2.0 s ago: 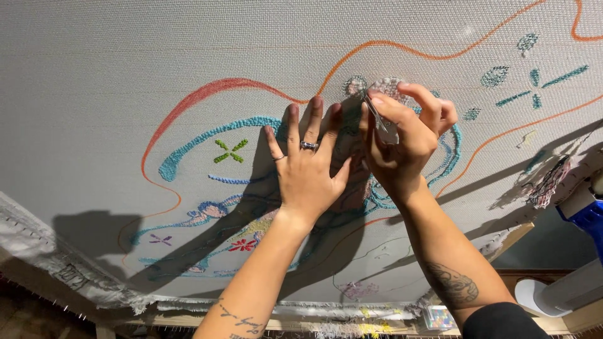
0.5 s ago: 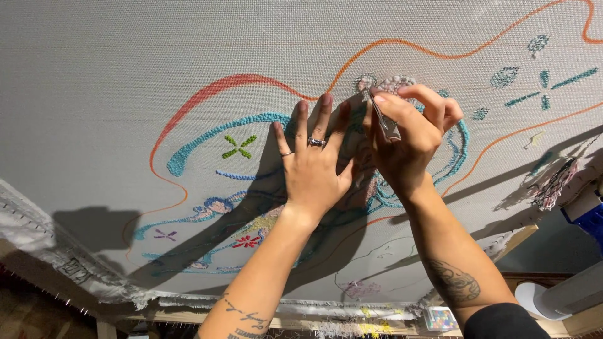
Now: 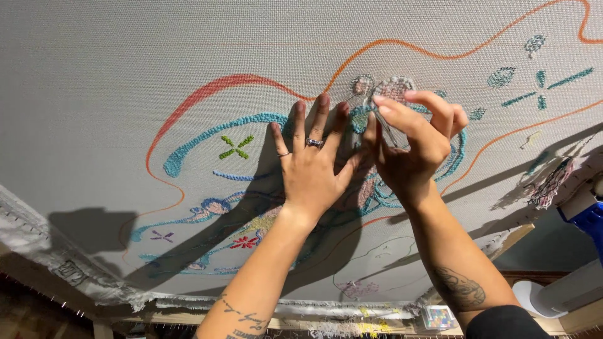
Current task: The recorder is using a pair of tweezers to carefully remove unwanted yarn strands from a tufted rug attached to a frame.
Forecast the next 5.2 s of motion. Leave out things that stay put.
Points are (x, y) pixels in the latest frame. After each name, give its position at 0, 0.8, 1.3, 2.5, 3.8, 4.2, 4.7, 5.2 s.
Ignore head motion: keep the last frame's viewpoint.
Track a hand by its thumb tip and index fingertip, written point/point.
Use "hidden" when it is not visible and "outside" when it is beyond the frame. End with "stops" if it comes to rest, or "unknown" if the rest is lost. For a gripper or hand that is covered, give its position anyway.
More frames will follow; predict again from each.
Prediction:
metal tweezers: (384, 124) (379, 122) (407, 131) (376, 118) (473, 109) (442, 122) (437, 115) (444, 115)
white yarn strand: hidden hidden hidden hidden (439, 99) (412, 114) (402, 117) (407, 116)
left hand: (363, 152)/(345, 107) (353, 157)/(343, 108) (362, 153)/(345, 108) (352, 159)/(344, 117) (373, 95)/(365, 92) (370, 125)/(362, 122) (371, 101)/(370, 94) (362, 83)/(359, 86)
right hand: (376, 112)/(381, 112) (369, 109)/(371, 111) (399, 115)/(399, 117) (369, 110)/(371, 105) (446, 94)/(458, 96) (417, 110)/(429, 110) (416, 112)/(421, 104) (420, 118)/(425, 105)

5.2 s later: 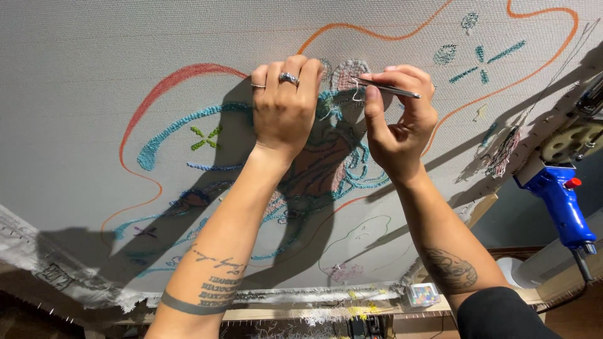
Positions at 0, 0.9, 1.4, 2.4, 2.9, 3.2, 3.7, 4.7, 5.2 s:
metal tweezers: (388, 88) (342, 93) (332, 94) (350, 108) (332, 103) (341, 110) (357, 104) (331, 95) (327, 102)
white yarn strand: (356, 90) (326, 81) (318, 82) (319, 88) (315, 86) (316, 103) (324, 86) (312, 82) (307, 89)
left hand: (316, 63)/(313, 66) (321, 88)/(309, 76) (317, 90)/(307, 81) (319, 98)/(298, 68) (317, 104)/(299, 69) (317, 100)/(300, 69) (312, 105)/(298, 73) (310, 115)/(299, 77) (309, 117)/(299, 76)
right hand: (368, 92)/(370, 79) (336, 82)/(339, 71) (322, 79)/(326, 74) (328, 90)/(332, 87) (320, 83)/(323, 79) (324, 93)/(324, 94) (338, 89)/(340, 85) (320, 79)/(320, 75) (310, 87)/(315, 77)

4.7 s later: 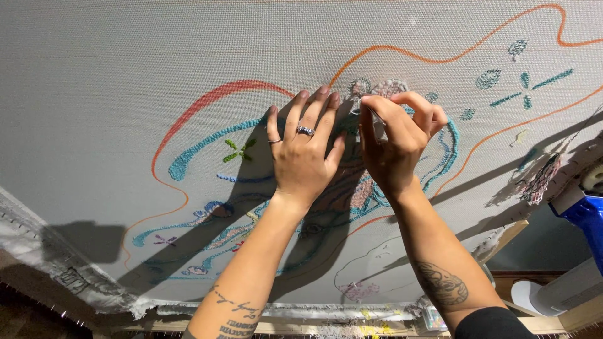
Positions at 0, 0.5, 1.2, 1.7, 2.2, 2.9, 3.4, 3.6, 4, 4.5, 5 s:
metal tweezers: (374, 117) (370, 124) (387, 143) (405, 122) (441, 135) (451, 154) (461, 141) (452, 131) (394, 117) (377, 114) (378, 112)
white yarn strand: (355, 104) (350, 110) (356, 123) (378, 138) (365, 184) (363, 168) hidden hidden hidden hidden hidden
left hand: (344, 134)/(338, 97) (344, 136)/(338, 96) (346, 138)/(338, 100) (367, 137)/(352, 109) (367, 157)/(359, 156) (368, 140)/(363, 139) (372, 117)/(365, 100) (366, 93)/(368, 90) (364, 138)/(355, 123) (348, 137)/(340, 105) (347, 140)/(341, 106)
right hand: (363, 100)/(364, 98) (354, 108)/(359, 99) (363, 121)/(367, 124) (393, 123)/(394, 123) (426, 134)/(424, 133) (444, 152)/(434, 146) (443, 139)/(446, 127) (429, 127)/(432, 117) (379, 105)/(383, 97) (370, 101)/(371, 101) (366, 97)/(374, 101)

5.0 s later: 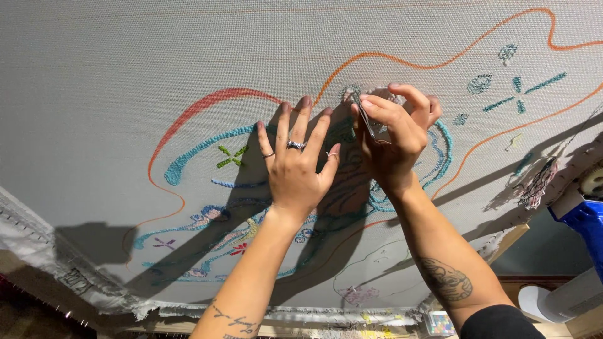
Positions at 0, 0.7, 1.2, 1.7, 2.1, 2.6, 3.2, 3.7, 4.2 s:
metal tweezers: (365, 117) (368, 134) (363, 121) (364, 123) (366, 115) (363, 116) (389, 120) (374, 112) (387, 121)
white yarn tuft: hidden hidden hidden hidden (350, 96) (350, 96) (356, 111) (349, 96) (351, 125)
left hand: (338, 145)/(330, 111) (352, 169)/(339, 117) (349, 170)/(338, 117) (354, 167)/(339, 117) (350, 170)/(339, 117) (349, 171)/(338, 117) (357, 169)/(340, 118) (348, 176)/(338, 125) (361, 147)/(337, 113)
right hand: (353, 103)/(360, 107) (353, 118)/(360, 119) (349, 105)/(354, 103) (353, 111)/(360, 113) (354, 103)/(358, 102) (349, 108)/(358, 108) (366, 113)/(375, 110) (353, 100)/(359, 100) (363, 120)/(373, 118)

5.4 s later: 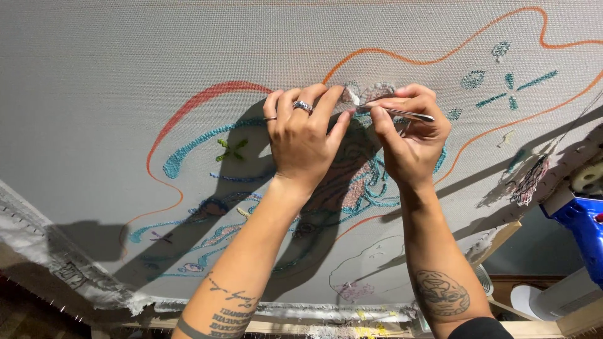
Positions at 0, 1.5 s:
metal tweezers: (399, 112) (383, 112)
left hand: (350, 109)/(341, 88) (337, 122)/(335, 84)
right hand: (372, 106)/(383, 112) (359, 103)/(370, 104)

